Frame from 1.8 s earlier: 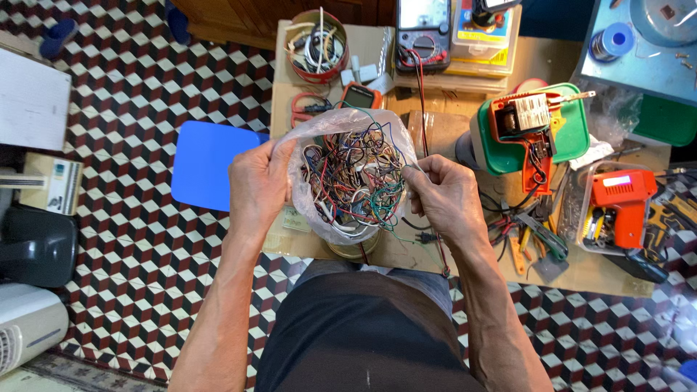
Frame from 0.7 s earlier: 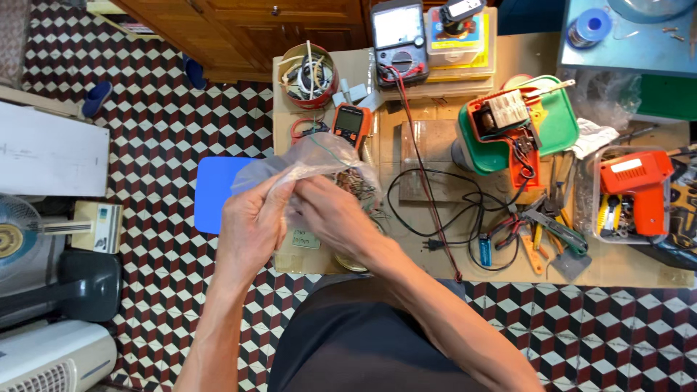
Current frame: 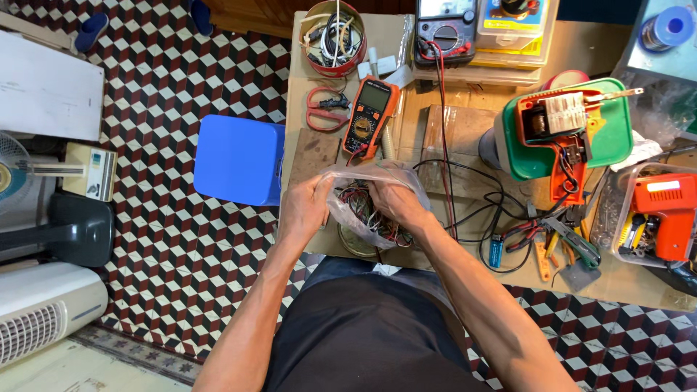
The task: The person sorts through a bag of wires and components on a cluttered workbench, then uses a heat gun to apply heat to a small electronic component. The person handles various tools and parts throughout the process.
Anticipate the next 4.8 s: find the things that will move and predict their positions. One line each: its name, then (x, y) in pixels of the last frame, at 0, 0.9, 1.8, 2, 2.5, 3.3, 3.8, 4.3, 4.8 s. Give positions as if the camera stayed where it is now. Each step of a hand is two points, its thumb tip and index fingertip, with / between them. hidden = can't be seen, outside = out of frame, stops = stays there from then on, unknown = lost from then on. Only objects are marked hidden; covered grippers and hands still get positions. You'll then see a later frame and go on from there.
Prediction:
small yellow and green circuit board: hidden hidden (372, 191) (385, 206) (370, 244) (373, 241) (384, 238) (370, 234) (369, 226)
left hand: (330, 178)/(337, 182) (338, 169)/(339, 188) (335, 160)/(341, 180) (335, 176)/(321, 163) (363, 250)/(373, 235) (370, 254)/(358, 253) (387, 268)/(375, 264) (366, 248)/(356, 246) (351, 230)/(362, 222)
right hand: (372, 184)/(368, 179) (391, 204)/(389, 200) (373, 196)/(371, 183) (393, 218)/(384, 192) (392, 237)/(378, 212) (383, 244)/(377, 238) (388, 233)/(376, 219) (382, 247)/(373, 237) (385, 235)/(385, 248)

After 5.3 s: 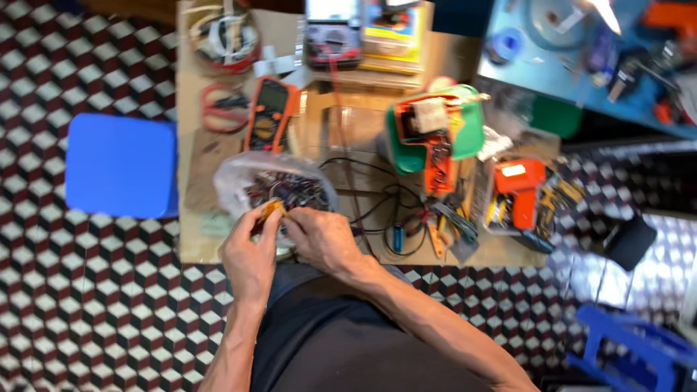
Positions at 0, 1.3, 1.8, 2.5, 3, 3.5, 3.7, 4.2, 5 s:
small yellow and green circuit board: (271, 209) (321, 225) (354, 233) (347, 236) (349, 238) (337, 239) (330, 234) (305, 232) (293, 241)
green-handled wire stripper: (458, 222) (458, 222) (452, 202) (452, 206) (429, 220) stops
left hand: (276, 215)/(269, 207) (314, 230)/(316, 224) (351, 239)/(346, 226) (338, 247)/(338, 230) (337, 245)/(340, 233) (326, 248)/(330, 234) (324, 245)/(318, 228) (304, 240)/(302, 228) (288, 248)/(288, 237)
right hand: (287, 223)/(291, 222) (449, 217)/(456, 206) (430, 219)/(441, 210) (453, 221)/(460, 214) (446, 217)/(445, 211) (449, 210)/(450, 214) (459, 216)/(460, 221) (448, 206)/(447, 210) (463, 203)/(458, 204)

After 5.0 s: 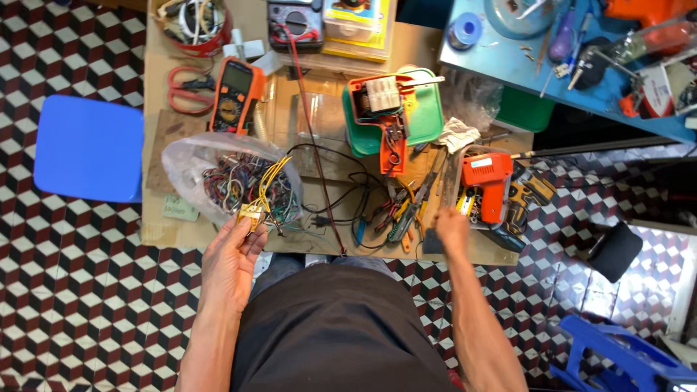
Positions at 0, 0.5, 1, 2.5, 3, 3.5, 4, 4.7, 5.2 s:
small yellow and green circuit board: (252, 215) (259, 205) (252, 207) (264, 233) (217, 171) (219, 198) (215, 196) (225, 180) (227, 184)
yellow-handled wire cutters: hidden (423, 199) (502, 216) (290, 242) (285, 205) (283, 198) (287, 193) (278, 203) (263, 201)
left hand: (245, 220)/(249, 211) (247, 213)/(252, 201) (249, 218)/(251, 201) (261, 239)/(269, 234) (209, 177)/(217, 169) (201, 195)/(213, 189) (203, 193)/(210, 186) (209, 176)/(217, 169) (221, 187)/(226, 175)
right hand: (440, 206)/(436, 207) (422, 204)/(428, 208) (478, 237)/(495, 211) (301, 260)/(296, 229) (276, 219)/(282, 210) (280, 209)/(284, 199) (274, 209)/(278, 198) (270, 210)/(278, 196) (262, 211)/(263, 178)

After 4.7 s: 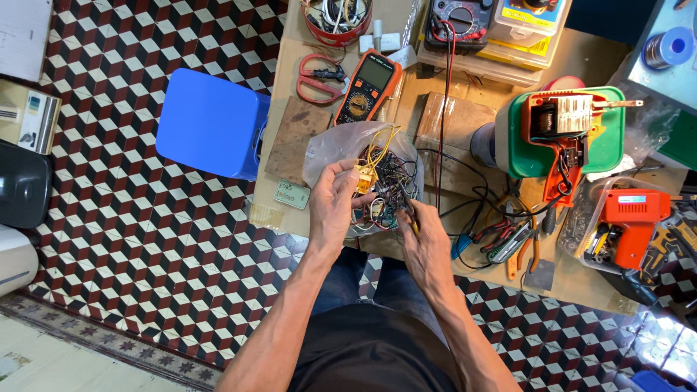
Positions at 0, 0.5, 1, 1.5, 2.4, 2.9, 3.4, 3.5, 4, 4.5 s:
small yellow and green circuit board: (365, 179) (371, 185) (387, 183) (383, 184) (366, 194) (363, 193) (364, 190) (362, 192) (363, 186) (366, 187)
yellow-handled wire cutters: (408, 210) (403, 209) (400, 208) (393, 209) (384, 205) hidden hidden hidden hidden hidden
left hand: (353, 173)/(357, 166) (369, 188)/(368, 174) (376, 186)/(374, 172) (373, 185)/(368, 168) (364, 190)/(364, 179) (360, 187)/(362, 178) (359, 186)/(361, 175) (357, 186)/(359, 176) (361, 187)/(362, 173) (363, 184)/(364, 169)
right hand: (401, 217)/(409, 203) (401, 218)/(411, 185) (397, 219)/(410, 175) (393, 224)/(407, 175) (392, 216)/(394, 179) (389, 214)/(390, 181) (389, 217)/(396, 172) (391, 216)/(395, 172) (392, 216)/(398, 172) (388, 215)/(392, 175)

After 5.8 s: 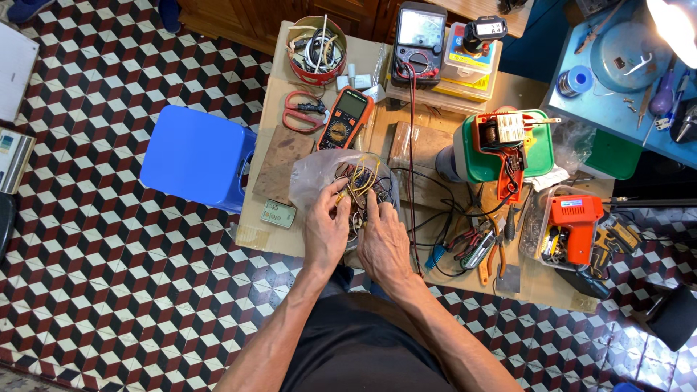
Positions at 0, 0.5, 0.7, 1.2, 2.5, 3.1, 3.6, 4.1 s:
left hand: (346, 197)/(343, 181) (342, 197)/(342, 182) (344, 199)/(343, 183) (349, 201)/(347, 182) (350, 201)/(349, 193) (350, 203)/(349, 201) (346, 207)/(345, 203) (344, 214)/(342, 208)
right hand: (367, 229)/(374, 189) (366, 230)/(371, 191) (369, 230)/(377, 188) (367, 232)/(377, 191) (367, 224)/(377, 187) (368, 221)/(373, 201) (360, 225)/(364, 215) (356, 223)/(363, 216)

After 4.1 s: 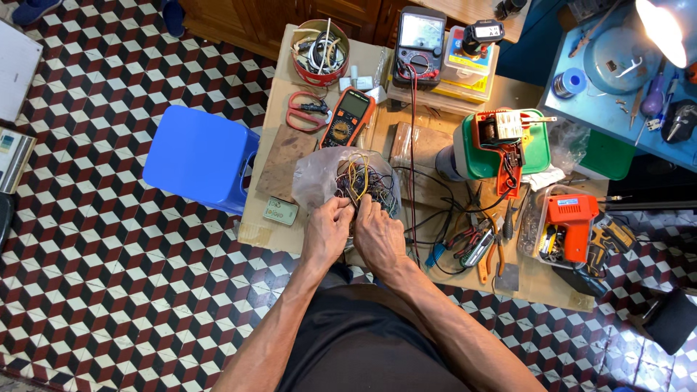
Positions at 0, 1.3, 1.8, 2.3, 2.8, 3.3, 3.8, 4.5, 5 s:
small yellow and green circuit board: hidden hidden hidden (348, 220) (342, 212) (460, 203) (562, 195) (600, 189) (566, 196)
yellow-handled wire cutters: hidden hidden hidden hidden (370, 217) (371, 224) (371, 231) stops
left hand: (351, 207)/(348, 203) (346, 210)/(343, 205) (347, 211)/(344, 209) (346, 210)/(352, 213) (338, 206)/(343, 204) (452, 198)/(455, 193) (560, 192)/(554, 190) (585, 199)/(566, 180) (553, 198)/(547, 190)
right hand: (362, 218)/(369, 210) (360, 232)/(366, 219) (365, 231)/(372, 205) (367, 230)/(371, 210) (369, 220)/(377, 213) (476, 213)/(467, 204) (577, 207)/(568, 199) (635, 206)/(639, 185) (590, 201)/(577, 187)

